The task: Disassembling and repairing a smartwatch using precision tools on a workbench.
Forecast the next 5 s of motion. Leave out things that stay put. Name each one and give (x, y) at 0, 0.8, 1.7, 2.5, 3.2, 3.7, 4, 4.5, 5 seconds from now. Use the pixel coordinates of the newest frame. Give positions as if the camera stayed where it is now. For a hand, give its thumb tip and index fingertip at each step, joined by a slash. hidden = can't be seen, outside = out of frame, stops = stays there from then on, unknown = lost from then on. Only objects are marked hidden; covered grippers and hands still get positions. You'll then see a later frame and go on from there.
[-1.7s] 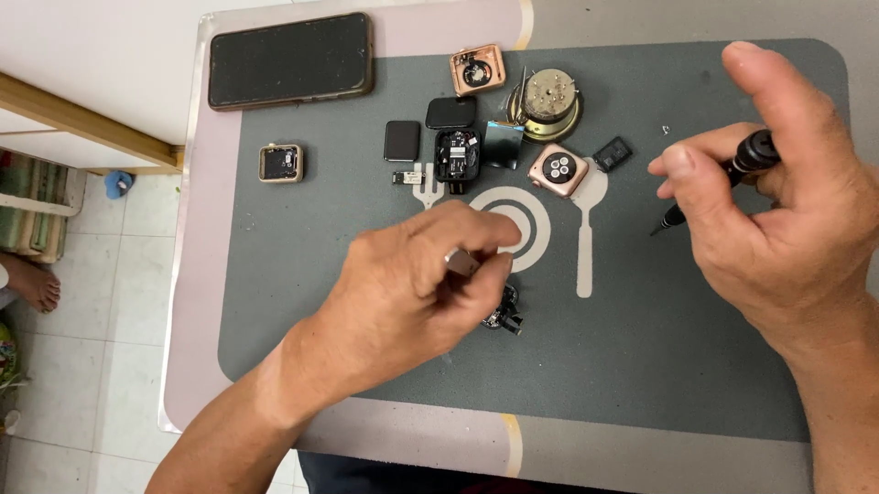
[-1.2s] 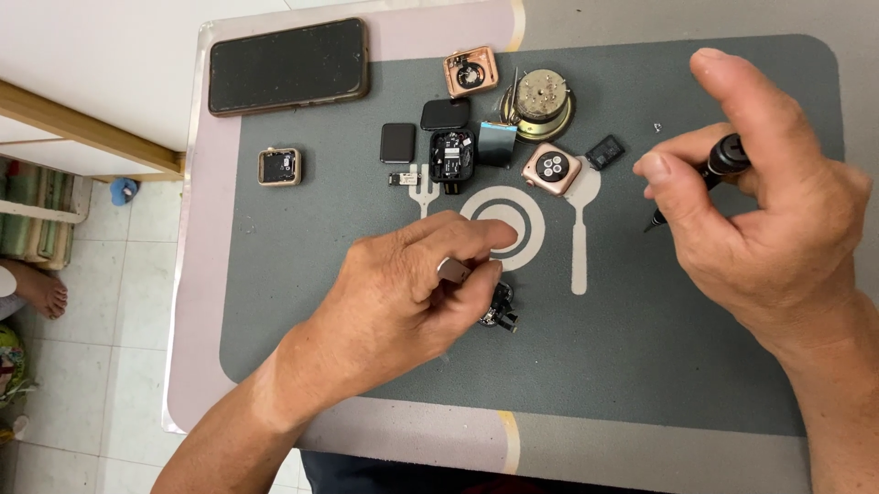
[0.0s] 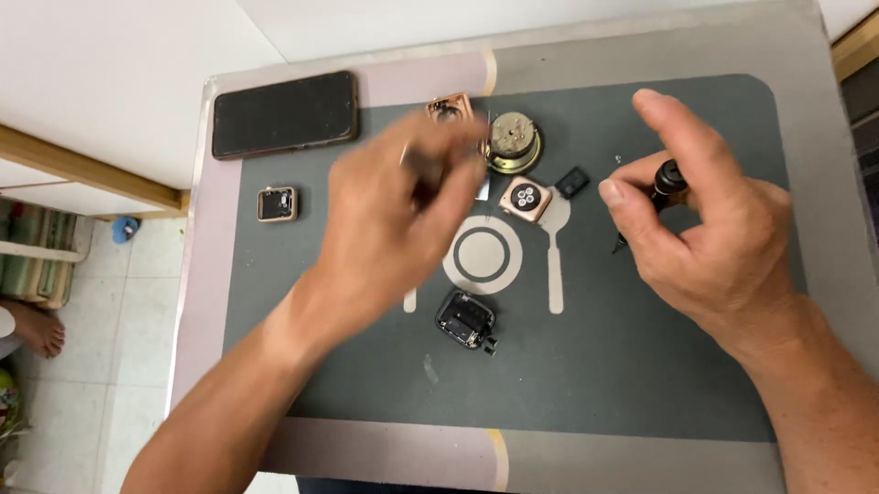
curved metal tweezers: (416, 163) (503, 50) (250, 288) stops
black precision screwdriver: (650, 203) (655, 197) (482, 301) (487, 300) (486, 305) (471, 313) (461, 308) (444, 299) (480, 322)
opened black smartwatch body: (466, 318) (466, 318) (457, 325) (464, 315) (467, 315) (468, 314) (452, 313) (492, 321) (492, 321)
left hand: (469, 156)/(482, 144) (532, 45)/(544, 12) (453, 354)/(484, 273) (465, 346)/(474, 252) (463, 348)/(475, 251) (462, 348)/(475, 251) (461, 337)/(438, 298) (435, 343)/(439, 280) (276, 271)/(284, 238)
right hand: (619, 173)/(650, 101) (624, 174)/(655, 96) (471, 278)/(473, 263) (477, 284)/(480, 266) (476, 286)/(477, 272) (440, 300)/(474, 309) (420, 292)/(370, 291) (436, 289)/(382, 248) (443, 303)/(419, 290)

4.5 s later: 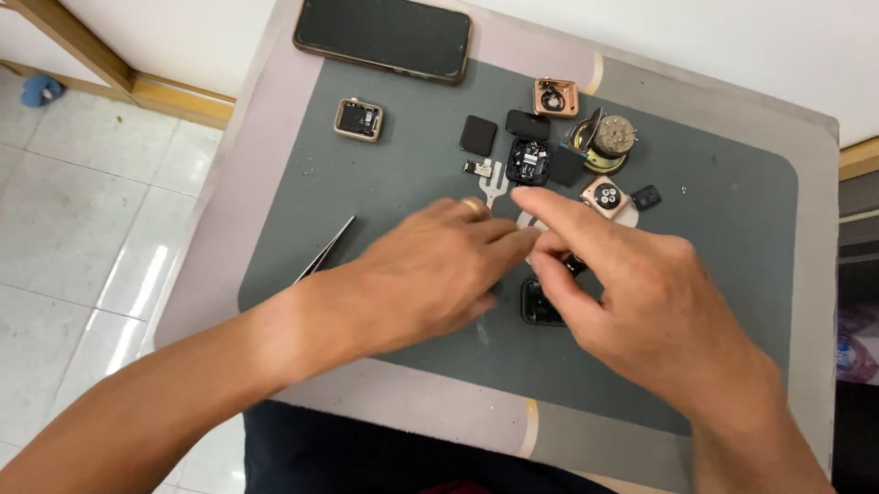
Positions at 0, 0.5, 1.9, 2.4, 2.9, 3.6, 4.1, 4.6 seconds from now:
black precision screwdriver: (571, 265) (605, 294) hidden (604, 270) (600, 282) (612, 272) (608, 276) (598, 284)
left hand: (490, 310)/(522, 250) (347, 192)/(370, 159) (541, 329)/(569, 267) (542, 314)/(537, 282) (539, 317)/(562, 269) (538, 318)/(581, 242) (537, 314)/(564, 256) (541, 313)/(537, 271)
right hand: (554, 254)/(525, 198) (562, 269)/(560, 248) (597, 280)/(566, 232) (566, 258)/(557, 214) (592, 289)/(554, 229) (600, 275)/(575, 211) (591, 265)/(557, 223) (579, 282)/(553, 238)

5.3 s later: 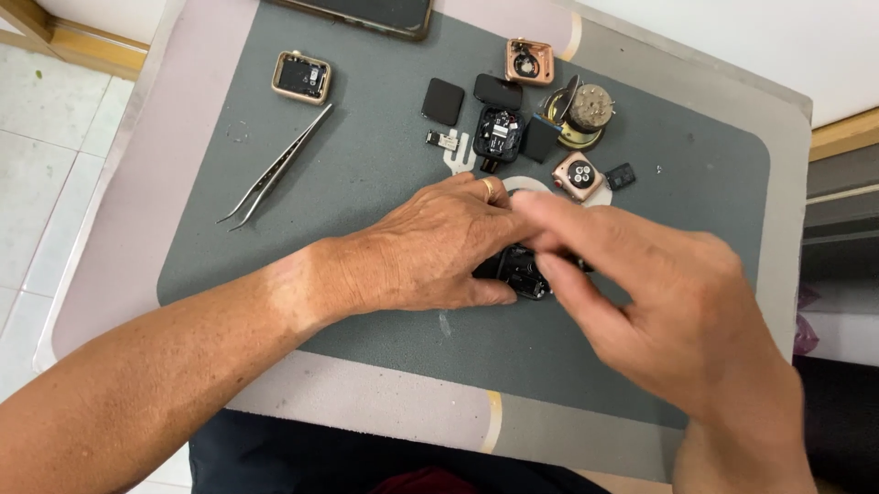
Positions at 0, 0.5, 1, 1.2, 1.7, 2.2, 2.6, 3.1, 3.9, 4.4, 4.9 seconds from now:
black precision screwdriver: (578, 262) (588, 254) (584, 258) (590, 257) (582, 262) (595, 257) (592, 251) (567, 265) (566, 272) (595, 254) (567, 270)
left hand: (509, 298)/(517, 245) (507, 300)/(547, 236) (505, 298)/(559, 219) (506, 298)/(550, 224) (504, 296)/(546, 233) (502, 296)/(569, 205) (500, 288)/(564, 220) (505, 295)/(522, 241) (508, 293)/(512, 243) (502, 290)/(572, 200) (505, 293)/(525, 239)
right hand: (558, 248)/(531, 208) (566, 238)/(539, 189) (591, 266)/(553, 192) (577, 236)/(545, 207) (591, 272)/(554, 202) (571, 234)/(559, 203) (567, 229)/(556, 172) (577, 271)/(537, 212) (565, 276)/(528, 220) (582, 238)/(565, 187) (581, 279)/(537, 222)

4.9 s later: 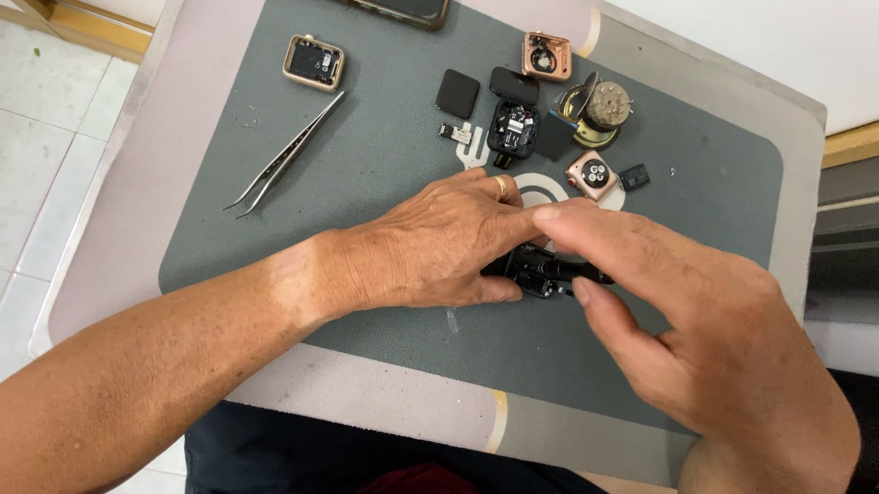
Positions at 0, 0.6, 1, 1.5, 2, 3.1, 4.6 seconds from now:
black precision screwdriver: (584, 272) (610, 257) (609, 258) (591, 257) (610, 261) (610, 254) hidden
left hand: (514, 292)/(537, 238) (509, 299)/(571, 221) (510, 296)/(574, 216) (509, 296)/(569, 219) (507, 290)/(584, 201) stops
right hand: (597, 281)/(556, 221) (591, 238)/(574, 194) (572, 243)/(568, 188) (589, 250)/(562, 182) (596, 228)/(580, 197) (599, 245)/(587, 182) (591, 273)/(528, 235)

